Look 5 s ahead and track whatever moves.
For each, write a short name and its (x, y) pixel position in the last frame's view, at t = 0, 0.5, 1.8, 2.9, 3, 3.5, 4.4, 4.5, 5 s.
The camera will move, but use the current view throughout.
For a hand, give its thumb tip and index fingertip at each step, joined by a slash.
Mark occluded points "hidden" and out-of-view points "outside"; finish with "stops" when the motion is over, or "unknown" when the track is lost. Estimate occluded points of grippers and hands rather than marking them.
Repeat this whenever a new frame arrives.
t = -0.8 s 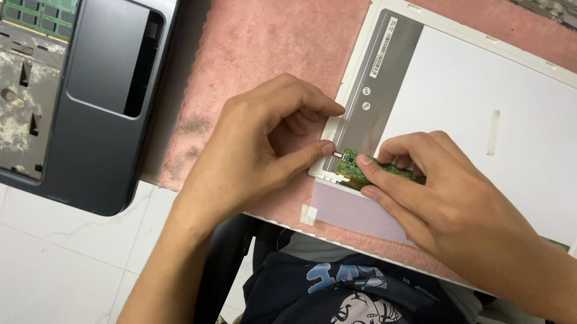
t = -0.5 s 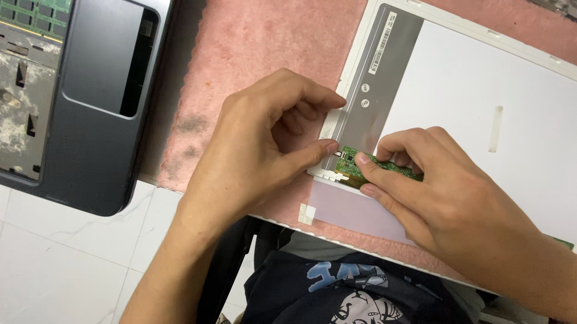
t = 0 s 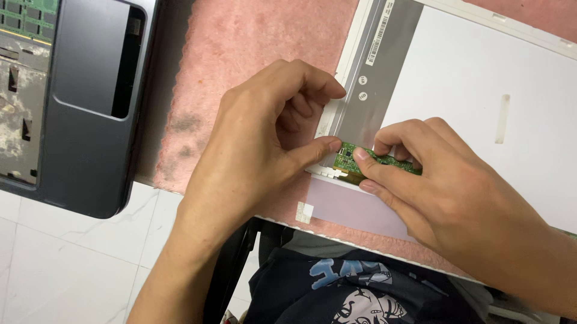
green circuit board strip: (399, 167) (400, 166) (452, 198) (448, 192) stops
translucent plastic cover film with barcode label: (383, 216) (383, 216) (444, 220) (478, 197) (474, 195) (466, 194) (471, 197) stops
left hand: (338, 154)/(340, 108) (346, 155)/(338, 106) (348, 269)/(361, 190) outside outside outside outside outside outside
right hand: (373, 187)/(362, 165) (369, 188)/(363, 167) (554, 285)/(535, 221) outside outside outside outside outside outside

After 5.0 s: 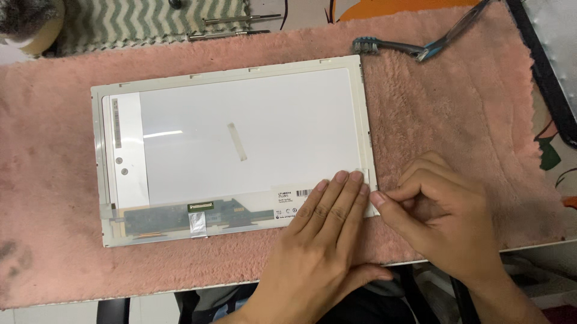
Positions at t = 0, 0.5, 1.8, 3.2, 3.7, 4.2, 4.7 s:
translucent plastic cover film with barcode label: (244, 211) (244, 212) (224, 206) (215, 219) (216, 223) stops
left hand: (399, 278)/(365, 190) (399, 282)/(370, 182) (321, 272)/(303, 176) (226, 304)/(174, 249) (226, 297)/(163, 239) (197, 281)/(132, 231) (200, 282)/(126, 230)
right hand: (373, 198)/(390, 212) (377, 201)/(392, 214) (363, 198)/(374, 197) (257, 258)/(228, 234) (258, 261)/(232, 238) (261, 259)/(234, 237) (261, 260)/(236, 239)

